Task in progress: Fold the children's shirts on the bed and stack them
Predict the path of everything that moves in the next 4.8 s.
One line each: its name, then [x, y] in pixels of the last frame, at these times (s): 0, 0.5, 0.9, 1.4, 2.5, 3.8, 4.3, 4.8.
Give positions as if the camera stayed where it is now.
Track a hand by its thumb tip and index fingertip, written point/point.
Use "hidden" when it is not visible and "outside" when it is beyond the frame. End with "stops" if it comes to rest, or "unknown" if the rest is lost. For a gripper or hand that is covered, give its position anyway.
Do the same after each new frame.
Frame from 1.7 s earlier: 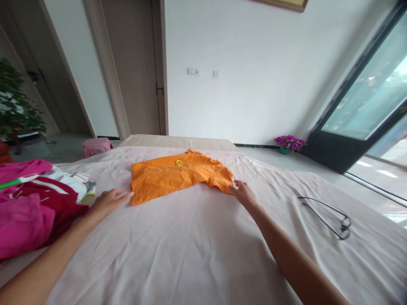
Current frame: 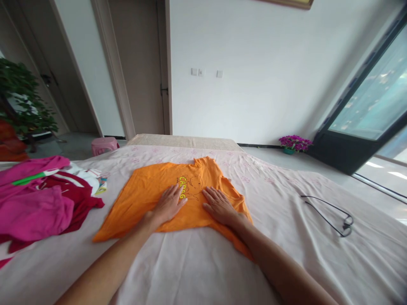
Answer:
left hand: [186, 199]/[183, 188] [131, 192]/[126, 185] [190, 184]/[188, 174] [145, 172]/[140, 169] [156, 171]/[156, 170] [142, 168]/[137, 168] [162, 170]/[162, 163] [145, 173]/[138, 168]

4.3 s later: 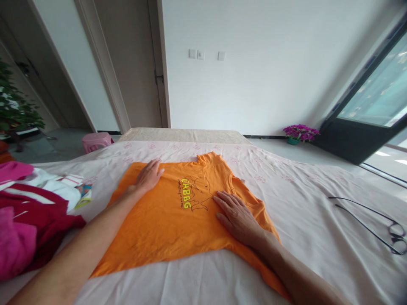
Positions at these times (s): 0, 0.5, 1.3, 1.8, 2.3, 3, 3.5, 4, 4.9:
orange children's T-shirt: [182, 202] [182, 203] [181, 204] [182, 213] [183, 208] [184, 213] [181, 205] stops
left hand: [160, 171]/[160, 163] [139, 177]/[131, 170] [112, 232]/[113, 211] [110, 239]/[116, 224] [113, 239]/[120, 231] [114, 247]/[117, 241] [85, 271]/[83, 265] [80, 265]/[76, 265] [78, 269]/[74, 260]
right hand: [218, 214]/[213, 198] [218, 214]/[214, 198] [220, 216]/[214, 200] [270, 279]/[252, 258] [260, 228]/[251, 221] [261, 284]/[254, 285] [250, 236]/[247, 239] [245, 229]/[242, 229] [255, 213]/[253, 212]

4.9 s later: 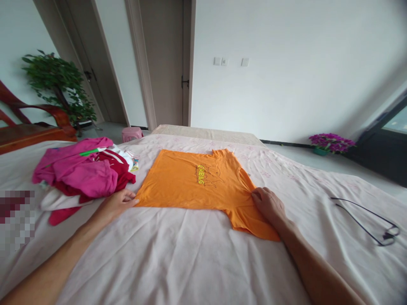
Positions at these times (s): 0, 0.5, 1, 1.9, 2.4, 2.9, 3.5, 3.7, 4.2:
left hand: [139, 199]/[134, 197] [141, 193]/[136, 192] [139, 190]/[137, 183] [139, 204]/[139, 198] [137, 197]/[136, 194] [138, 197]/[137, 196] [135, 201]/[135, 202] [130, 205]/[130, 209] [123, 215]/[129, 216]
right hand: [254, 194]/[253, 194] [255, 191]/[255, 190] [257, 190]/[256, 186] [249, 195]/[247, 195] [234, 202]/[234, 206] [217, 209]/[217, 210] [225, 211]/[220, 212] [224, 215]/[219, 216] [217, 220]/[209, 217]

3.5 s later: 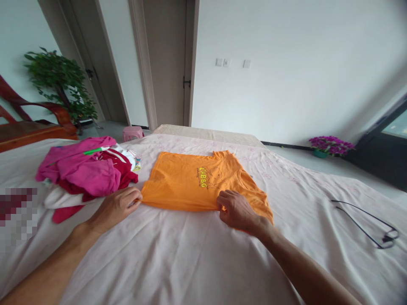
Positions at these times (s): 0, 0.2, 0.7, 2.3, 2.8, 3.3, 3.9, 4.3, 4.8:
orange children's T-shirt: [199, 182] [199, 182] [198, 184] [191, 178] [197, 183] [196, 183] [195, 182] [194, 181] [194, 177]
left hand: [138, 200]/[139, 201] [133, 204]/[133, 208] [126, 214]/[132, 215] unknown
right hand: [228, 211]/[222, 212] [227, 216]/[222, 216] [220, 220]/[212, 217] [155, 199]/[158, 203] [156, 206]/[150, 205] [150, 215]/[147, 214] [147, 214]/[146, 213] [146, 220]/[142, 215] [175, 192]/[170, 193]

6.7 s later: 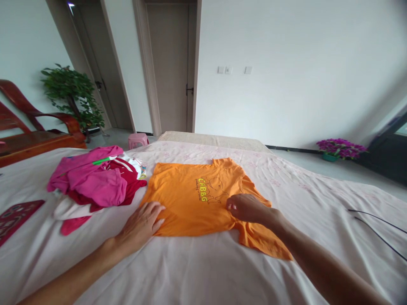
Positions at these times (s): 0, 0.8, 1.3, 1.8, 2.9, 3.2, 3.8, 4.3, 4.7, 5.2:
orange children's T-shirt: [198, 196] [199, 200] [206, 208] [205, 214] [202, 208] [204, 216] [204, 215] [207, 208] [199, 200] [199, 198]
left hand: [161, 216]/[165, 210] [162, 168]/[159, 164] [148, 219]/[153, 221] [148, 217]/[146, 222] [145, 207]/[154, 197] [145, 203]/[152, 201] [163, 280]/[167, 266] [154, 192]/[152, 190] unknown
right hand: [235, 208]/[229, 211] [214, 165]/[209, 162] [243, 192]/[240, 195] [247, 210]/[243, 213] [179, 238]/[180, 243] [182, 285]/[185, 287] [249, 212]/[241, 212] [254, 190]/[251, 190] [231, 158]/[229, 157] [212, 179]/[211, 172]

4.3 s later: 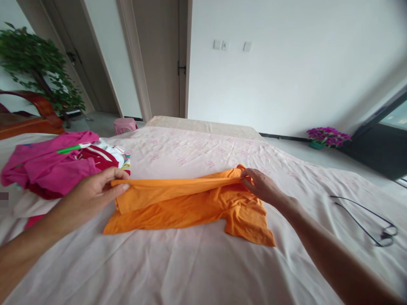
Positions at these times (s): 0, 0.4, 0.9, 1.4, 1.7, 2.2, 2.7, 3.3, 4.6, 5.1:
orange children's T-shirt: [194, 199] [189, 189] stops
right hand: [244, 180]/[241, 179] [223, 145]/[220, 144] [202, 167]/[201, 160] [220, 159]/[223, 154] [212, 174]/[212, 163] [240, 209]/[236, 203] [251, 225]/[245, 229] [258, 228]/[249, 228] [165, 244]/[158, 236] [137, 242]/[140, 235]

